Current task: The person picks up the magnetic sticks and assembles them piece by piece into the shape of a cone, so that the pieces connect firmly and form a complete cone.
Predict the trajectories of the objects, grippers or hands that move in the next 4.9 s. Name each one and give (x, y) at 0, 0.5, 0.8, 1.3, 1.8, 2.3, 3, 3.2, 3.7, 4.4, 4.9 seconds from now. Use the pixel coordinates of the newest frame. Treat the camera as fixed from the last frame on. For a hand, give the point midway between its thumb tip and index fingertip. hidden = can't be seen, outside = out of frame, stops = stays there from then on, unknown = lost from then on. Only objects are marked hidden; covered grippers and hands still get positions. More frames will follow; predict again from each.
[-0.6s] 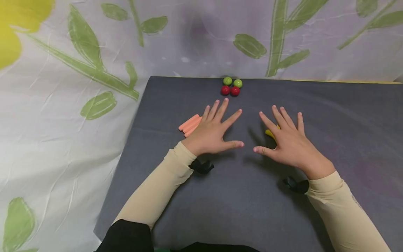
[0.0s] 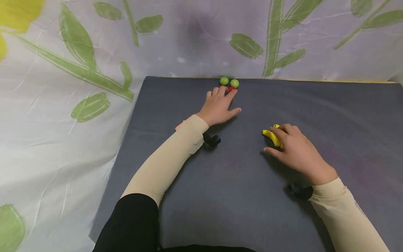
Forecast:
red magnetic ball: (232, 90) (237, 94) (244, 108) (248, 141) (248, 148) (246, 152) (248, 156) (250, 157) (252, 157) (241, 154) (239, 155)
curved yellow magnetic stick: (272, 137) (273, 136) (269, 138) (265, 144) (263, 142) (258, 143) (245, 137) (243, 154) (246, 155) (235, 152) hidden
curved yellow magnetic stick: hidden hidden (275, 132) (275, 132) (276, 134) (278, 135) (270, 142) (269, 143) (263, 148) (253, 148) (252, 148)
left hand: (233, 101) (232, 96) (240, 109) (245, 142) (244, 147) (241, 150) (243, 157) (244, 157) (247, 159) (237, 156) (235, 156)
right hand: (261, 140) (265, 141) (264, 143) (260, 145) (257, 144) (272, 137) (266, 144) (262, 144) (254, 144) (242, 128) (223, 94)

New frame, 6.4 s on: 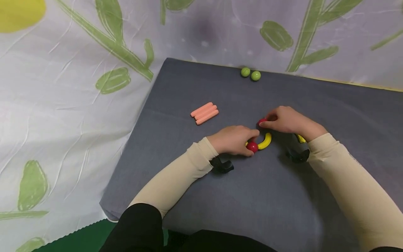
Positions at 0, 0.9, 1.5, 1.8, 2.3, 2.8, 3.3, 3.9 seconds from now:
red magnetic ball: (262, 123) (268, 128) (276, 138) (278, 145) stops
curved yellow magnetic stick: (266, 143) (266, 143) (266, 149) (264, 151) stops
curved yellow magnetic stick: (301, 139) (301, 139) (301, 139) (301, 139) (300, 131) (288, 129) (278, 131) (277, 134)
left hand: (246, 149) (247, 149) (246, 146) (249, 130) stops
right hand: (256, 125) (262, 130) (272, 141) (272, 147) (292, 129) (280, 129) (272, 132) (268, 107)

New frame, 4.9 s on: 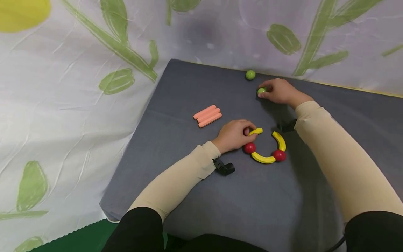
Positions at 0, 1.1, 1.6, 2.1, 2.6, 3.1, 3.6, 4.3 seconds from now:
red magnetic ball: (249, 148) (249, 148) (248, 148) (245, 150) (237, 154) (236, 155) (236, 155) (237, 142)
red magnetic ball: (279, 155) (279, 155) (279, 157) (274, 160) (267, 161) (266, 162) (265, 163) (247, 170)
green magnetic ball: (261, 92) (268, 129) (268, 131) (266, 133) (256, 135) (256, 137) (255, 137) (264, 150)
curved yellow magnetic stick: (254, 132) (255, 133) (256, 133) (250, 136) (242, 139) (239, 143) (242, 139) (252, 139)
curved yellow magnetic stick: (263, 159) (263, 159) (262, 160) (257, 162) (251, 166) (249, 167) (248, 167) (234, 158)
curved yellow magnetic stick: (280, 140) (279, 139) (279, 140) (277, 143) (267, 144) (266, 146) (266, 146) (261, 166)
straight pink magnetic stick: (210, 120) (210, 120) (210, 120) (219, 116) (228, 124) (259, 128) (258, 131) (268, 141)
left hand: (251, 134) (250, 134) (251, 134) (214, 116) (223, 125) (254, 130) (239, 140) (234, 122)
right hand: (253, 92) (266, 133) (270, 139) (268, 142) (259, 143) (258, 143) (259, 144) (256, 149)

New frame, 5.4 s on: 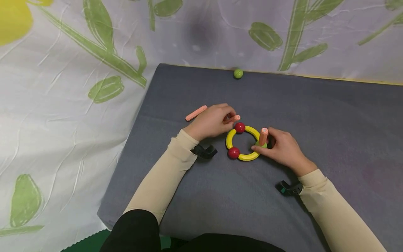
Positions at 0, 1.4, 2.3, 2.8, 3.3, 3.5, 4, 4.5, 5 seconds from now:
red magnetic ball: (240, 128) (253, 140) (258, 140) stops
red magnetic ball: (234, 153) (227, 146) (230, 140) stops
green magnetic ball: (261, 146) (249, 166) (247, 164) stops
green magnetic ball: (238, 74) (238, 74) (238, 74) (238, 74) (238, 74) (238, 74) (238, 74) (239, 81) (229, 103)
curved yellow magnetic stick: (253, 132) (259, 154) stops
curved yellow magnetic stick: (229, 139) (241, 135) (247, 133) stops
curved yellow magnetic stick: (249, 157) (233, 162) (232, 155) stops
straight pink magnetic stick: (263, 137) (253, 156) (252, 153) stops
straight pink magnetic stick: (234, 119) (255, 134) (260, 133) (261, 132) (261, 132) (262, 131) (263, 131) (266, 132) (267, 132)
straight pink magnetic stick: (196, 113) (196, 113) (200, 110) (235, 123) (239, 132) stops
left hand: (227, 122) (240, 137) (197, 113) (230, 127) (234, 134) (228, 129) (229, 89) (235, 82) (226, 104)
right hand: (253, 145) (251, 141) stops

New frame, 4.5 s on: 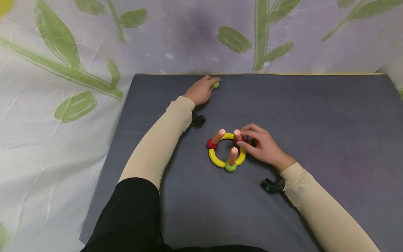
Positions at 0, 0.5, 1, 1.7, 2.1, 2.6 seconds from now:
green magnetic ball: (215, 85) (207, 108) (225, 126) (228, 133) stops
left hand: (213, 86) (206, 109) (221, 128) (226, 133) stops
right hand: (232, 141) (231, 140) (231, 140) (230, 140) (230, 140) (227, 159)

